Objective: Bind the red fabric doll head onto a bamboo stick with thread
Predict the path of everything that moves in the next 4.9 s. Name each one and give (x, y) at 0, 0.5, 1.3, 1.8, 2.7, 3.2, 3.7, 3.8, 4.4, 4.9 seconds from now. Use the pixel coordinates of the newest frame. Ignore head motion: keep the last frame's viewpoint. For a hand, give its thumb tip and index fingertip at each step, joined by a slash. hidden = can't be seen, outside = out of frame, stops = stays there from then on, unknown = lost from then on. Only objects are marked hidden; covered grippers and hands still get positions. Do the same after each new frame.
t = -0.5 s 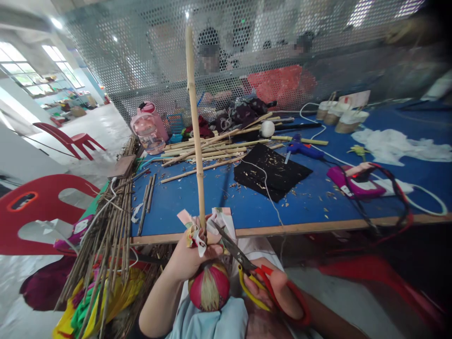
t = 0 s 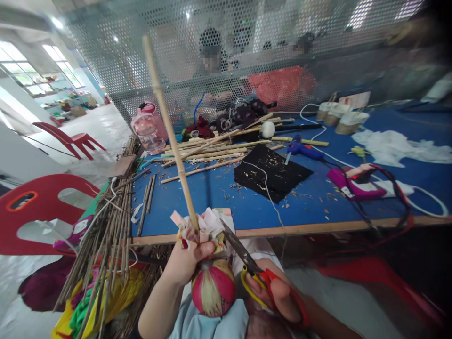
red fabric doll head on bamboo stick: (202, 247) (198, 235) (206, 241) (199, 233) (204, 231) (193, 235) (194, 226) (194, 224) (208, 188) (208, 205)
red and yellow handled scissors: (256, 271) (251, 268) (248, 260) (242, 253) (229, 240) (245, 239) (263, 197) (248, 205) (226, 195) (229, 197)
left hand: (215, 243)/(212, 228) (218, 233)/(211, 218) (228, 242)/(212, 210) (212, 220)/(210, 215) (220, 236)/(212, 229) (213, 231)/(212, 222) unknown
right hand: (283, 288)/(259, 291) (276, 269)/(252, 295) (275, 260)/(244, 287) unknown

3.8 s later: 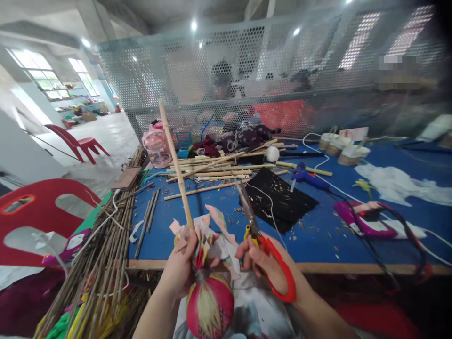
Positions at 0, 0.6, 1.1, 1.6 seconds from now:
red fabric doll head on bamboo stick: (198, 252) (215, 215) (216, 235) (207, 240)
red and yellow handled scissors: (256, 237) (234, 224) (239, 230) (254, 240)
left hand: (198, 225)/(207, 230) (192, 190)/(209, 187) (211, 237)/(216, 237) (217, 253)/(214, 235)
right hand: (247, 241)/(245, 246) (221, 249)/(212, 217) (217, 250)/(205, 228) (231, 246)/(240, 242)

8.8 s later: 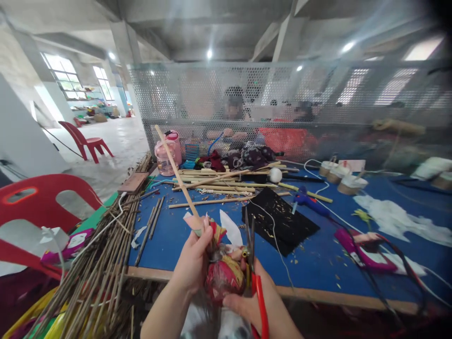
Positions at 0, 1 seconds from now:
left hand: (214, 227)/(216, 222) (222, 234)/(234, 236)
right hand: (233, 295)/(232, 253) (255, 293)/(235, 272)

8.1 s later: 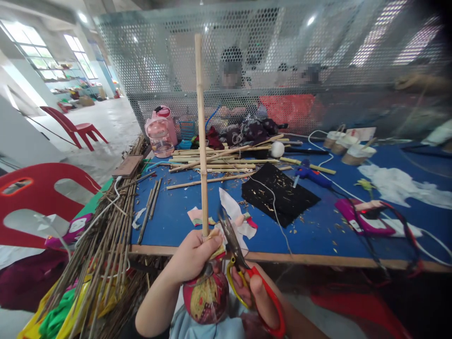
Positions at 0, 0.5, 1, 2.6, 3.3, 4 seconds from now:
red fabric doll head on bamboo stick: (206, 250) (200, 224) (206, 224) (230, 232) (195, 207) (225, 131)
red and yellow handled scissors: hidden (252, 256) (267, 249) hidden (340, 243) (340, 243)
length of pale thread: (275, 207) (275, 207) (275, 207) (275, 207) (249, 200) (254, 162)
left hand: (224, 236)/(220, 258) (190, 204)/(211, 205) (220, 232)/(224, 235) (200, 214)/(211, 218) (207, 194)/(204, 199) (250, 85)/(246, 114)

